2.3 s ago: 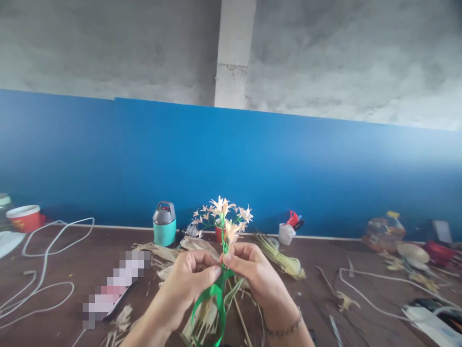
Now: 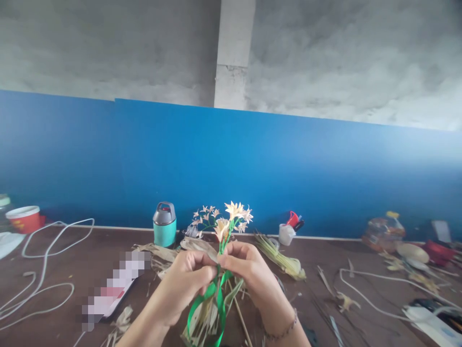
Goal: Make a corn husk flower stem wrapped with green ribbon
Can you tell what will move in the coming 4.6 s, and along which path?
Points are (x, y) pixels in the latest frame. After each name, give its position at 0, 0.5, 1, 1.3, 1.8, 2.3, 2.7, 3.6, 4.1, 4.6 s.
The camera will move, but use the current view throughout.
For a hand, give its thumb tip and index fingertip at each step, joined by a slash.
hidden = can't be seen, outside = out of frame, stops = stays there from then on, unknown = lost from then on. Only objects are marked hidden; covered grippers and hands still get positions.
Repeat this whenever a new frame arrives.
corn husk flower stem: (224, 238) (225, 236) (226, 234) (226, 235) (227, 233) (225, 237) (228, 237) (232, 240) (223, 232) (217, 228)
green ribbon: (209, 293) (208, 295) (212, 301) (217, 297) (213, 298) (217, 301) (207, 298) (209, 310) (218, 303) (204, 295)
left hand: (216, 272)/(213, 281) (222, 266)/(213, 274) (224, 268)/(212, 271) (223, 272)/(219, 277) (219, 267)/(209, 275) (217, 270)/(217, 276) (217, 269)/(213, 271) (216, 277)/(210, 274) (218, 269)/(221, 276) (215, 259)/(207, 270)
right hand: (217, 257)/(223, 263) (219, 255)/(225, 263) (218, 253)/(227, 263) (219, 254)/(231, 264) (222, 255)/(220, 259) (217, 261)/(224, 265) (217, 259)/(228, 266) (224, 263)/(221, 267) (214, 252)/(226, 261) (222, 242)/(222, 259)

